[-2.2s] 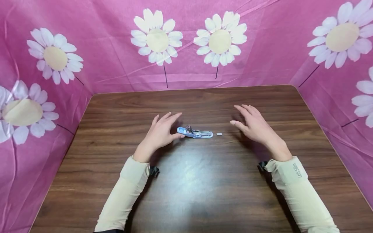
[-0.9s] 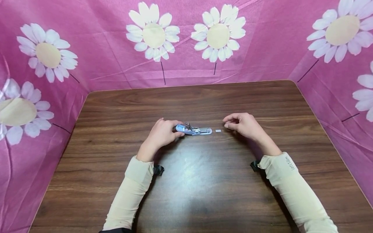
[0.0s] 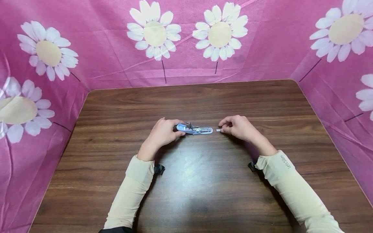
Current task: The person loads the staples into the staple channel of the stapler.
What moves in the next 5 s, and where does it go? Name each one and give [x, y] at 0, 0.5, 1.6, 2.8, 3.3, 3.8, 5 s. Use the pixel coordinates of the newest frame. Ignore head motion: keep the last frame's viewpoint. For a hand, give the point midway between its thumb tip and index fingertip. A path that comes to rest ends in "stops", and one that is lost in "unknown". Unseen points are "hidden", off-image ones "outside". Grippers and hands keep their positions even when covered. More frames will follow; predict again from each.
small strip of silver staples: [219, 130] [219, 130] [218, 131] [221, 121] [223, 116] [220, 115] [211, 120]
right hand: [225, 128] [223, 130] [224, 131] [226, 120] [226, 117] [224, 115] [214, 120]

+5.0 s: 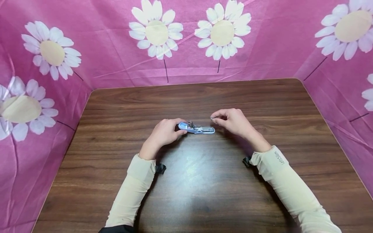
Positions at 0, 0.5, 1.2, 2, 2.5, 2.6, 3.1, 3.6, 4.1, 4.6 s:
small strip of silver staples: [213, 119] [211, 119] [209, 123] [207, 126] [204, 128] stops
right hand: [216, 119] [215, 120] [212, 122] [209, 126] [208, 128] stops

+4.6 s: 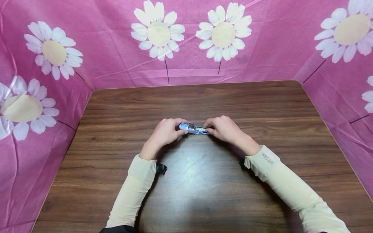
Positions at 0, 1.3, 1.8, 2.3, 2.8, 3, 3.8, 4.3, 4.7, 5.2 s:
light blue stapler: [196, 131] [197, 130] [197, 130] [198, 130] [199, 129] [201, 129] [206, 127] stops
left hand: [192, 127] [192, 128] [192, 127] [193, 127] [198, 124] [203, 123] [212, 125] [216, 127] stops
right hand: [209, 130] [215, 130] [216, 130] [215, 130] [215, 130] [215, 130] [216, 129] [218, 131] stops

